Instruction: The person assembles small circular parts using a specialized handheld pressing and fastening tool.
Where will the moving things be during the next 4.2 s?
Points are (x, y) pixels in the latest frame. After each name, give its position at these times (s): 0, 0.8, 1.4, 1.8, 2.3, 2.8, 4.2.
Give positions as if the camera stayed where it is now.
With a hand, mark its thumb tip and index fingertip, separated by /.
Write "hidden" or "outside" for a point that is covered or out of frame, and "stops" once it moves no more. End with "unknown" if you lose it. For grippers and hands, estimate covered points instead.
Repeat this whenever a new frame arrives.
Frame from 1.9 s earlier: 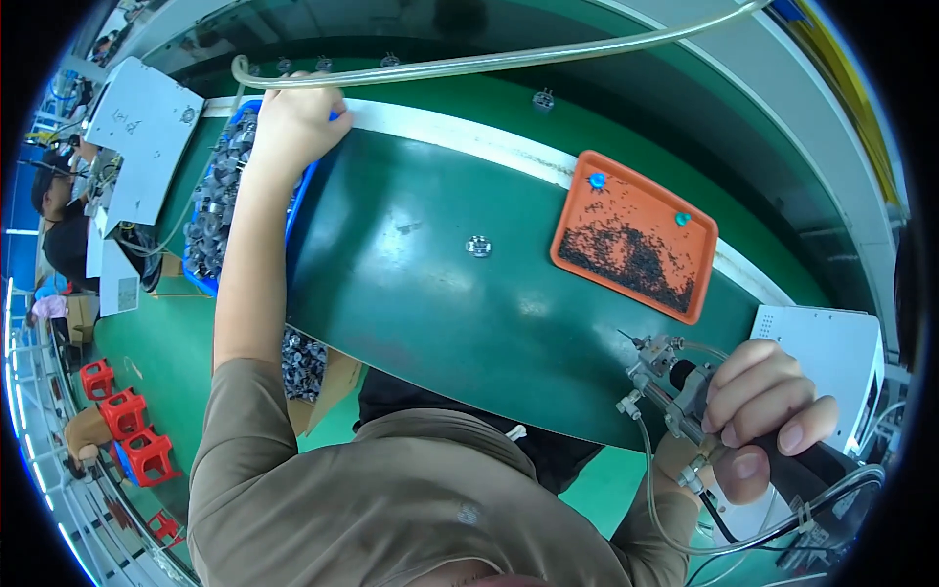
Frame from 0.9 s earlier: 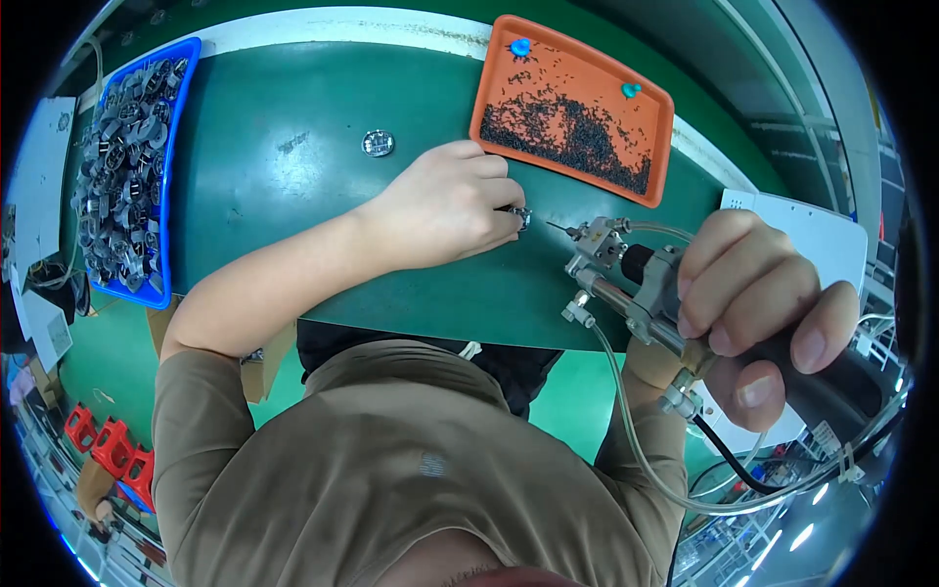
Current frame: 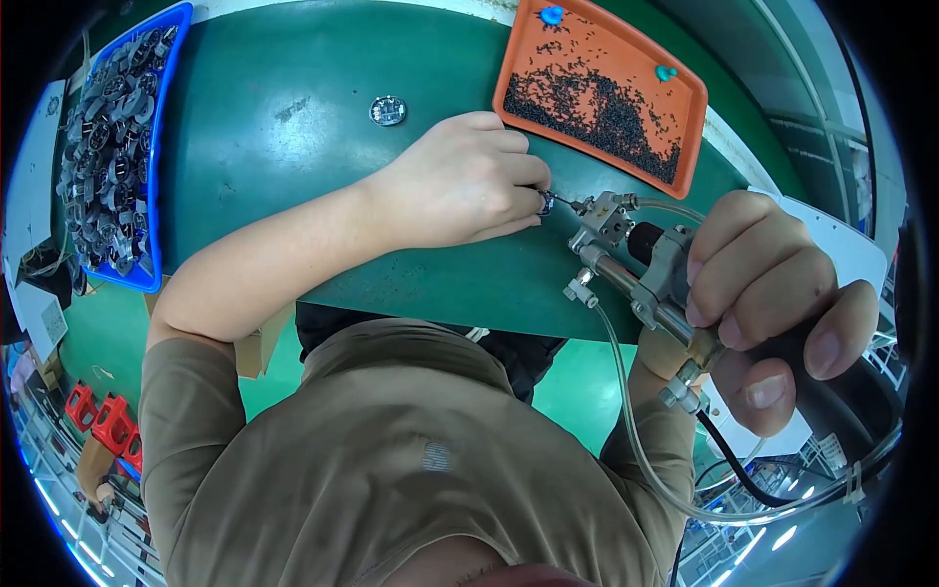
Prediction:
pneumatic screwdriver with hoses: (679, 271) (668, 274) (722, 306) (717, 292) (661, 287) (661, 287) (649, 290)
small round metal part: (544, 203) (533, 201) (530, 220) (530, 218) (536, 208) (539, 208) (529, 210)
right hand: (744, 393)/(813, 362) (733, 407)/(805, 380) (779, 416)/(836, 393) (795, 411)/(856, 383) (728, 415)/(806, 394) (720, 418)/(796, 400) (699, 434)/(771, 418)

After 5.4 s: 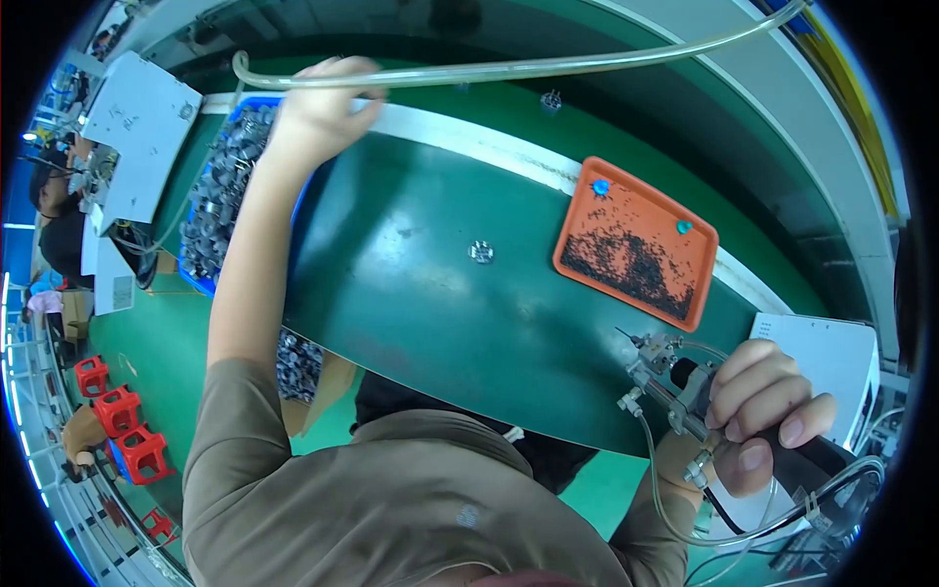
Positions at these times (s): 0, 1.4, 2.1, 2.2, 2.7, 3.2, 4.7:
pneumatic screwdriver with hoses: (704, 396) (650, 362) (643, 356) (643, 358) (640, 356) (672, 370) (701, 363)
small round metal part: (550, 101) (577, 326) stops
left hand: (373, 102)/(376, 89) (562, 339)/(565, 329) (559, 338)/(566, 327) (559, 338)/(566, 327) (562, 340)/(568, 326) (563, 339)/(568, 329) (432, 221)/(448, 190)
right hand: (738, 451)/(786, 423) (697, 429)/(730, 396) (685, 432)/(722, 397) (687, 433)/(725, 399) (684, 424)/(713, 400) (726, 419)/(757, 390) (770, 437)/(805, 380)

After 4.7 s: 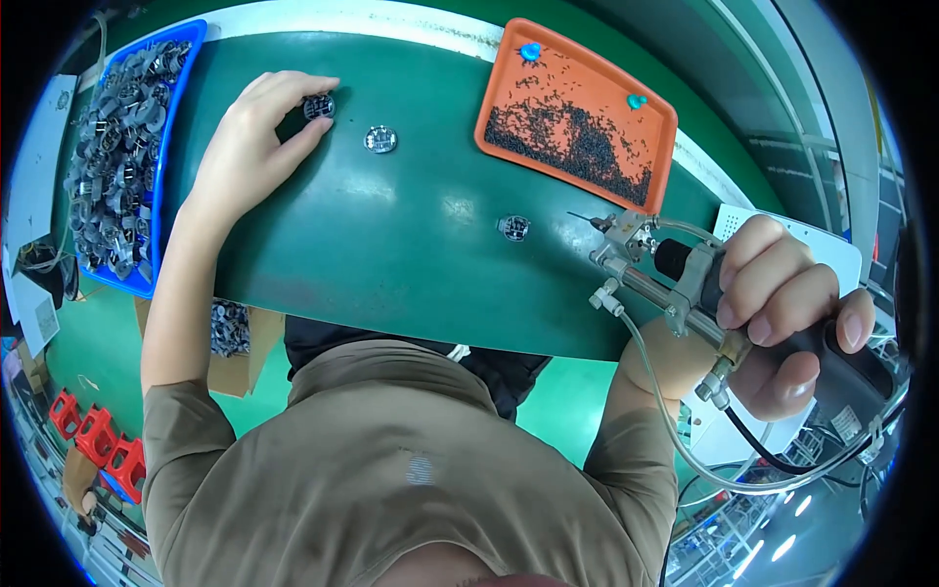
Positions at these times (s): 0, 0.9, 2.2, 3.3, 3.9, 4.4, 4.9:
pneumatic screwdriver with hoses: (707, 279) (626, 283) (718, 340) (704, 303) (698, 309) (736, 336) (693, 301)
small round metal part: hidden hidden outside outside (459, 103) (503, 234) (507, 228)
left hand: (318, 119)/(334, 78) (500, 242)/(507, 228) (318, 89)/(315, 74) outside (558, 257)/(573, 228) (566, 147)/(577, 120) (490, 249)/(497, 238)
right hand: (798, 393)/(855, 331) (715, 431)/(764, 364) (778, 417)/(814, 398) (776, 420)/(836, 386) (772, 437)/(827, 404) (780, 465)/(832, 433) (764, 442)/(823, 376)

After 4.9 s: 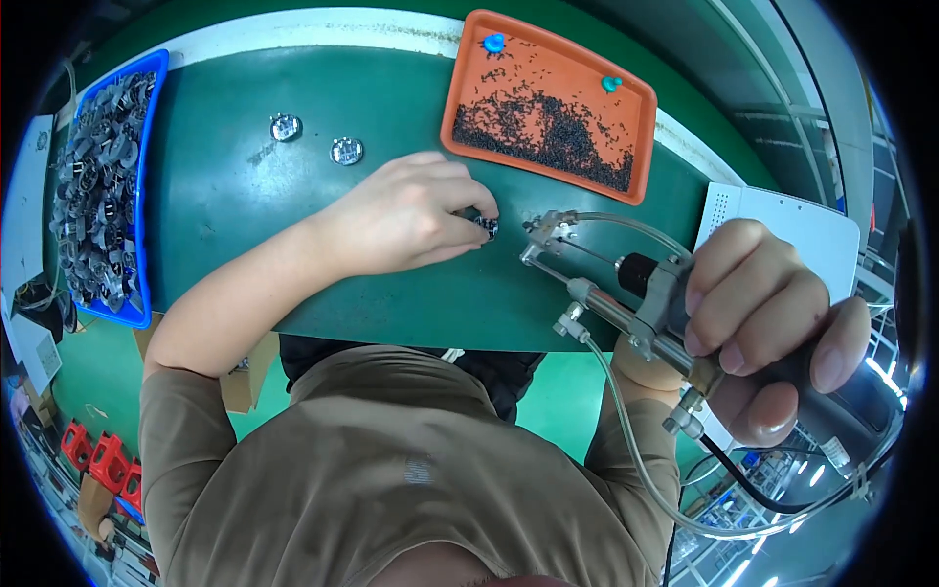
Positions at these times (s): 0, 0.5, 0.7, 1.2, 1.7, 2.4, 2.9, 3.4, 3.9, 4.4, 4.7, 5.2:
pneumatic screwdriver with hoses: (676, 296) (614, 279) (602, 274) (593, 273) (583, 273) (652, 288) (598, 296) (582, 292) (604, 312) (625, 332) (691, 347) (678, 312)
small round metal part: (486, 225) (494, 228) (493, 228) (494, 227) (495, 225) (494, 224) (497, 223) (497, 222) (500, 224) (507, 228) hidden hidden
right hand: (760, 445)/(824, 376) (717, 423)/(777, 360) (699, 408)/(752, 361) (682, 404)/(741, 363) (683, 383)/(741, 356) (756, 406)/(820, 356) (698, 422)/(757, 382) (671, 434)/(731, 391) unknown

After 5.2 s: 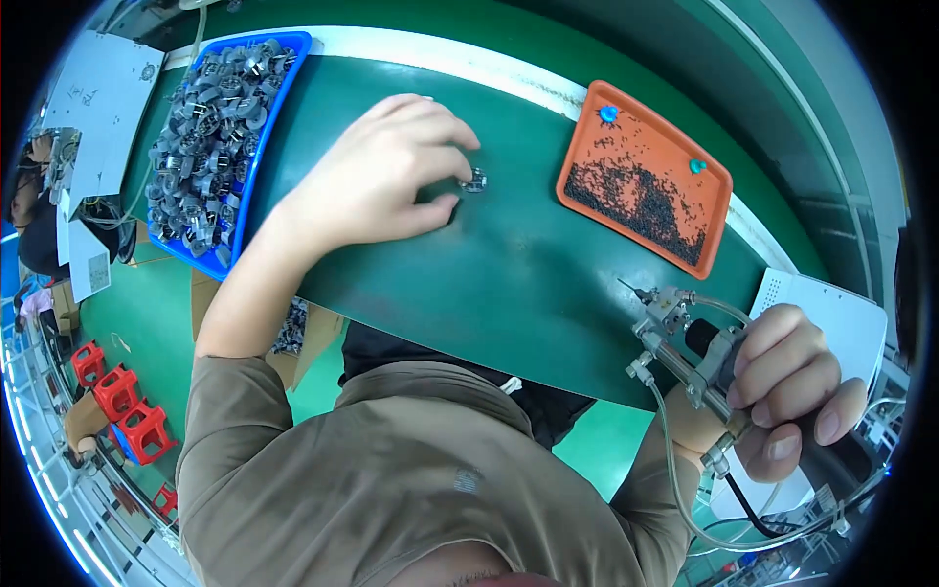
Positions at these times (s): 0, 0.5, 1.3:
pneumatic screwdriver with hoses: (725, 357) (718, 345) (714, 332)
small round metal part: (472, 181) (577, 267) (583, 270)
left hand: (434, 181)/(451, 165) (553, 277)/(559, 265) (563, 283)/(570, 272)
right hand: (771, 448)/(822, 429) (771, 448)/(816, 409) (781, 459)/(836, 385)

